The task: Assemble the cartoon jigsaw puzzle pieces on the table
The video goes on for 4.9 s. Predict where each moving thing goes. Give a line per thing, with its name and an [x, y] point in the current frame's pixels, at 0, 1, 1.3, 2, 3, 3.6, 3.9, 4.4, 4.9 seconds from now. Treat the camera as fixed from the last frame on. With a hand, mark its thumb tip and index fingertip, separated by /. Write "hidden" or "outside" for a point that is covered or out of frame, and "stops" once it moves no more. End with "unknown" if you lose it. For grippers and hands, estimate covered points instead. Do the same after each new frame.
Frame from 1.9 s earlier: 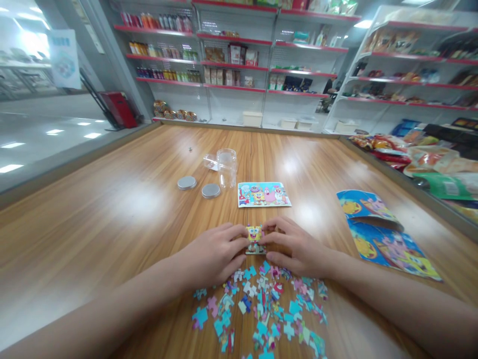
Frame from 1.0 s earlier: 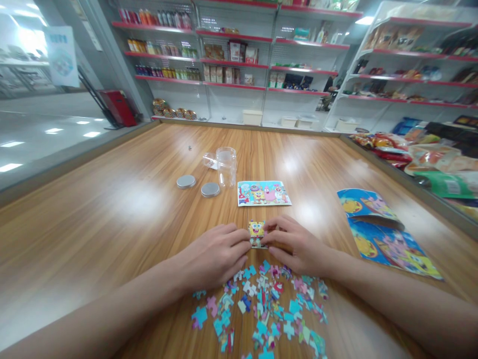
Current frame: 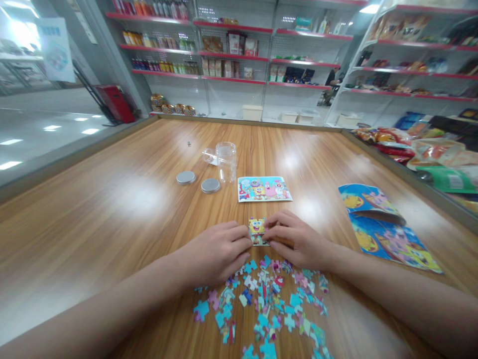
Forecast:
left hand: [251, 254]/[254, 251] [234, 287]/[233, 276] [236, 285]/[230, 277] [236, 283]/[232, 272] [234, 279]/[237, 279] [242, 280]/[246, 277] [244, 282]/[245, 276] [243, 270]/[246, 269] [250, 287]/[247, 275]
right hand: [274, 243]/[264, 241] [273, 243]/[263, 241] [273, 243]/[263, 240] [274, 243]/[264, 241] [274, 243]/[264, 241] [274, 243]/[264, 241] [279, 242]/[270, 239] [283, 268]/[283, 268] [282, 266]/[279, 267]

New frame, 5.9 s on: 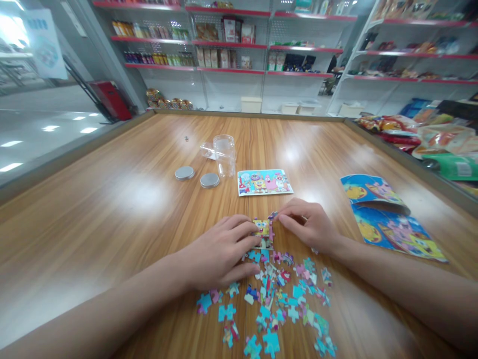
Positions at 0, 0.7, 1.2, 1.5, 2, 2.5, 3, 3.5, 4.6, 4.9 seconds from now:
left hand: [261, 272]/[266, 246] [261, 284]/[265, 256] [260, 290]/[269, 257] [258, 289]/[269, 257] [260, 286]/[270, 257] stops
right hand: [281, 216]/[278, 223] [278, 220]/[277, 226] [278, 225]/[276, 231] [278, 221]/[279, 228] [277, 227]/[266, 226] [277, 229]/[265, 228] [277, 229]/[263, 223] [276, 233]/[264, 229] [279, 231]/[267, 232] [279, 229]/[267, 232]

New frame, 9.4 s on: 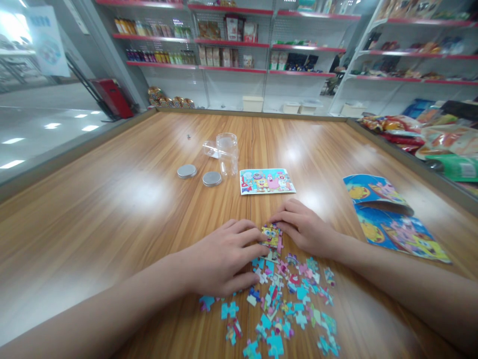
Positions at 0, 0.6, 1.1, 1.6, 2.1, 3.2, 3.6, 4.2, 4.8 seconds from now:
light blue and pink puzzle piece: [275, 224] [276, 224] [275, 223] [274, 222] [272, 221] [269, 221] [266, 218] stops
left hand: [261, 282]/[271, 258] [262, 282]/[272, 257] [262, 281]/[272, 257] [261, 282]/[273, 258] [262, 282]/[273, 257] [262, 281]/[270, 256] [262, 274]/[268, 251] [258, 277]/[256, 270] [259, 281]/[259, 283]
right hand: [279, 222]/[270, 225] [282, 223]/[276, 224] [280, 223]/[268, 227] [281, 225]/[271, 231] [282, 226]/[270, 229] [282, 230]/[272, 235] stops

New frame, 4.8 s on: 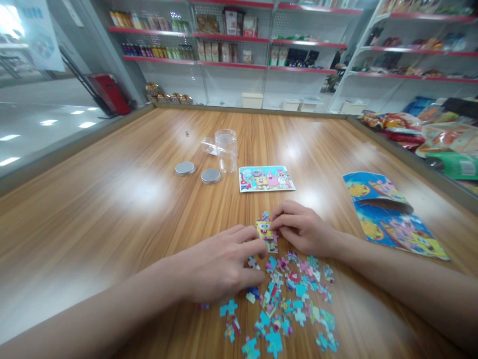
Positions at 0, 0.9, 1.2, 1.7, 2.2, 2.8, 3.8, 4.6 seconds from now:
assembled SpongeBob puzzle section: [267, 235] [268, 232] [267, 234] [267, 234] [267, 234] [268, 234] [269, 237] [269, 251]
light blue and pink puzzle piece: [266, 215] [266, 215] [266, 215] [266, 215] [266, 215] [271, 215] [269, 217] [263, 227]
dark blue and purple puzzle piece: hidden hidden hidden [285, 260] [267, 261] [256, 257] [248, 234] [249, 235]
left hand: [258, 278]/[258, 280] [266, 300]/[275, 284] [271, 339]/[292, 282] [275, 336]/[292, 275] [265, 269]/[266, 269] [254, 263]/[248, 253] [248, 236]/[245, 235] [247, 235]/[247, 234]
right hand: [281, 227]/[271, 232] [281, 227]/[271, 232] [281, 227]/[271, 232] [281, 227]/[272, 233] [282, 227]/[270, 231] [283, 223]/[275, 231] [279, 229]/[269, 229] [279, 244]/[267, 245]

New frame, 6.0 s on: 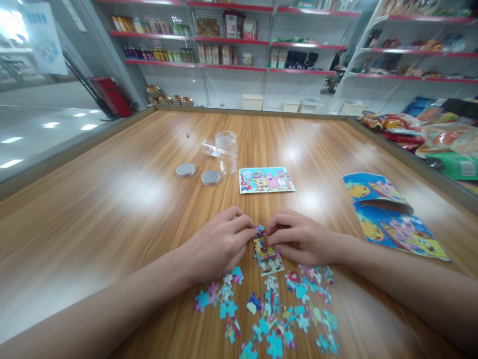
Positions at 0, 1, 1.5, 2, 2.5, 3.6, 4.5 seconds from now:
left hand: [246, 241]/[259, 237] [247, 241]/[261, 239] [246, 243]/[263, 236] [243, 241]/[256, 238] [246, 243]/[259, 246] [243, 243]/[261, 243] [237, 236]/[253, 224]

